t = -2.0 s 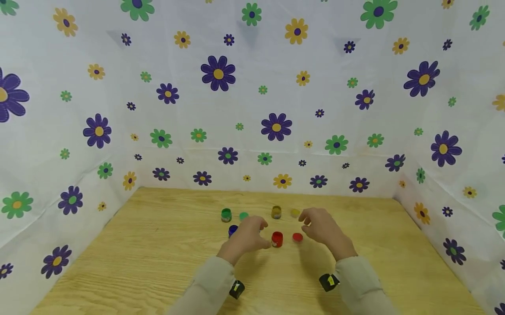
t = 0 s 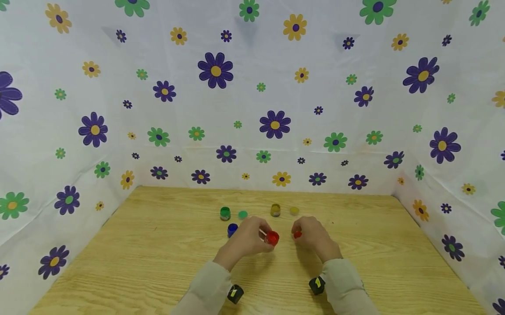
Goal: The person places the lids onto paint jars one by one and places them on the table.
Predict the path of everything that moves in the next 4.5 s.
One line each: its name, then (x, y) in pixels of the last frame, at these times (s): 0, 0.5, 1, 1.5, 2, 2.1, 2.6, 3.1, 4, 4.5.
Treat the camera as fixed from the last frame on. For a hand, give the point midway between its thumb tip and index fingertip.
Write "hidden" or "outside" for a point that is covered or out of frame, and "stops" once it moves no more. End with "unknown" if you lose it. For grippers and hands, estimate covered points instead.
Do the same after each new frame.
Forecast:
red jar lid: (297, 234) (296, 233) (278, 231) (271, 237) stops
right hand: (284, 232) (281, 231) (265, 230) (262, 234) (262, 236) (261, 236) (261, 236) (261, 236) (263, 228) (261, 235)

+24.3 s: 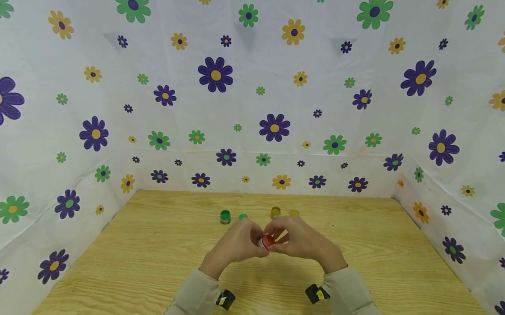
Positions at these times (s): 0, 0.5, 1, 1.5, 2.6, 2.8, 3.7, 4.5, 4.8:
red paint jar: (264, 243) (256, 240) (254, 251) (253, 254) stops
red jar lid: (268, 242) (260, 238) (255, 247) (253, 249) stops
blue paint jar: hidden hidden hidden (233, 233) (233, 233) (233, 233) (233, 234) (242, 233) (246, 234)
left hand: (259, 243) (253, 238) (249, 248) (247, 250) (225, 227) (223, 228) (228, 233) (239, 235) (242, 235)
right hand: (257, 239) (260, 232) (260, 232) (261, 233) (264, 230) (263, 231) (255, 227) (246, 231) (251, 229)

